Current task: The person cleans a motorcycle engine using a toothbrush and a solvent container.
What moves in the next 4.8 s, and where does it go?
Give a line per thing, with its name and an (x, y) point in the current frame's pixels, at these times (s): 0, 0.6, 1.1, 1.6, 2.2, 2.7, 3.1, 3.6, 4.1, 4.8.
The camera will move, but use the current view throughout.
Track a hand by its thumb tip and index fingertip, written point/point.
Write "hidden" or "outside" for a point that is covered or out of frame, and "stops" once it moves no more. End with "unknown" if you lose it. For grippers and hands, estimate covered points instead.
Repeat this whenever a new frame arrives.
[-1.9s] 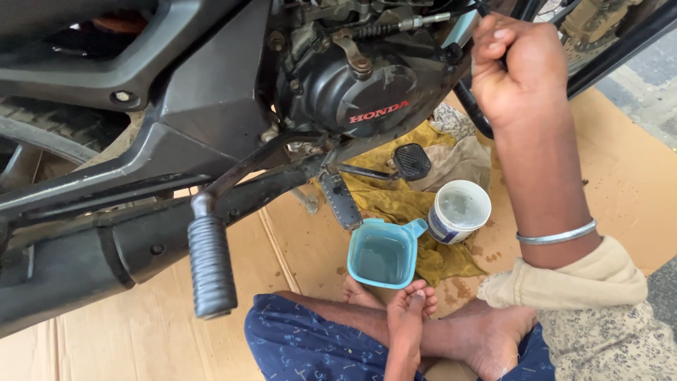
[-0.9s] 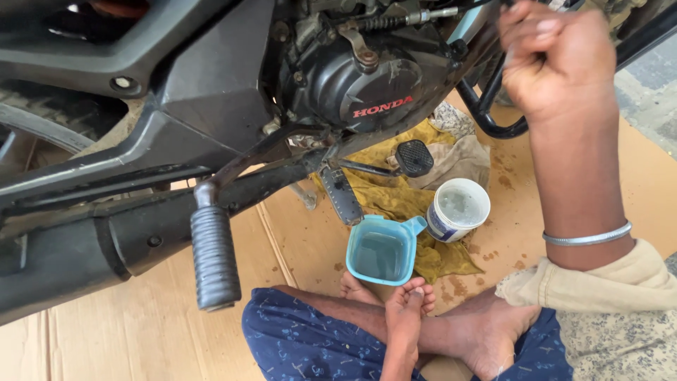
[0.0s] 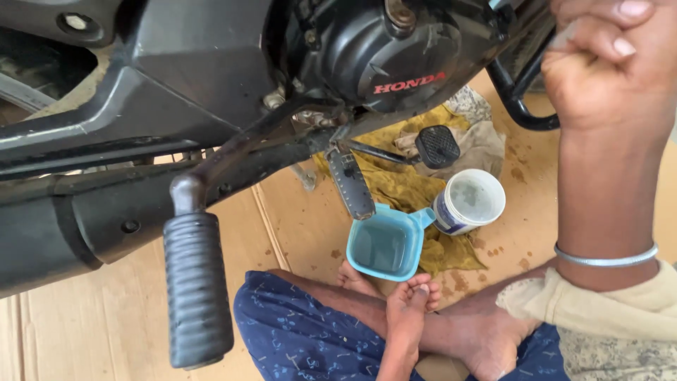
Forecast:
grey and black toothbrush: hidden hidden outside outside outside (638, 2) (652, 13) outside outside outside
right hand: outside outside (465, 23)/outside (606, 3)/outside (586, 8)/outside outside (639, 50)/(617, 2) outside outside outside

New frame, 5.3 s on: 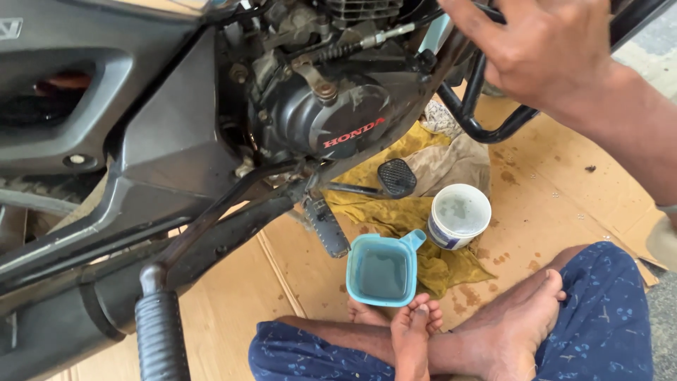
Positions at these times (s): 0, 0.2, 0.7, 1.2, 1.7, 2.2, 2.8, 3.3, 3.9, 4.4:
grey and black toothbrush: (489, 13) (487, 8) outside outside outside outside outside outside outside hidden
right hand: (516, 22)/outside (493, 15)/outside (501, 19)/outside (541, 41)/outside (572, 60)/outside (578, 50)/outside (578, 29)/outside outside outside outside

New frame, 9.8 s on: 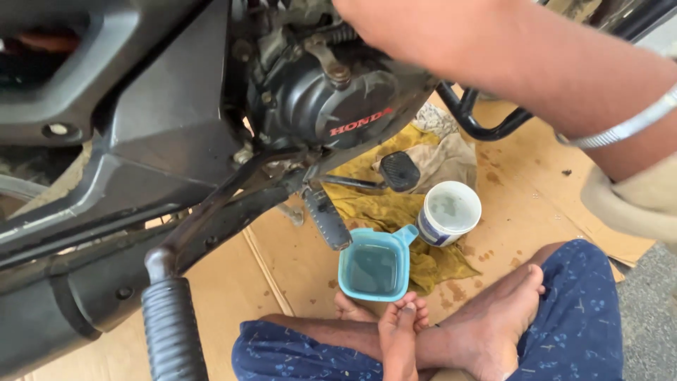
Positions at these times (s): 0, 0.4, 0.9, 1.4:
grey and black toothbrush: hidden outside outside (562, 27)
right hand: (386, 27)/(381, 29) (492, 48)/outside (606, 44)/outside (601, 78)/(575, 26)

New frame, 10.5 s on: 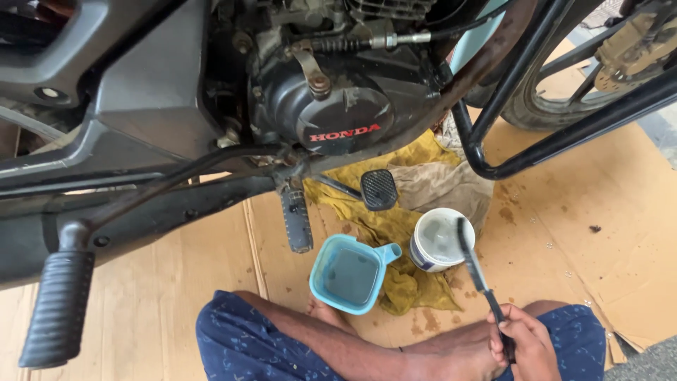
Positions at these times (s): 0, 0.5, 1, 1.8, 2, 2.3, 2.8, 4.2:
grey and black toothbrush: (482, 286) (515, 215) (463, 59) (461, 44) (457, 52) (456, 37) (422, 26) (493, 75)
right hand: (504, 322)/(490, 320) (525, 259)/(514, 258) (503, 107)/(484, 60) (488, 96)/(476, 50) (483, 96)/(472, 50) (494, 94)/(480, 37) (456, 82)/(447, 30) (534, 118)/(508, 67)

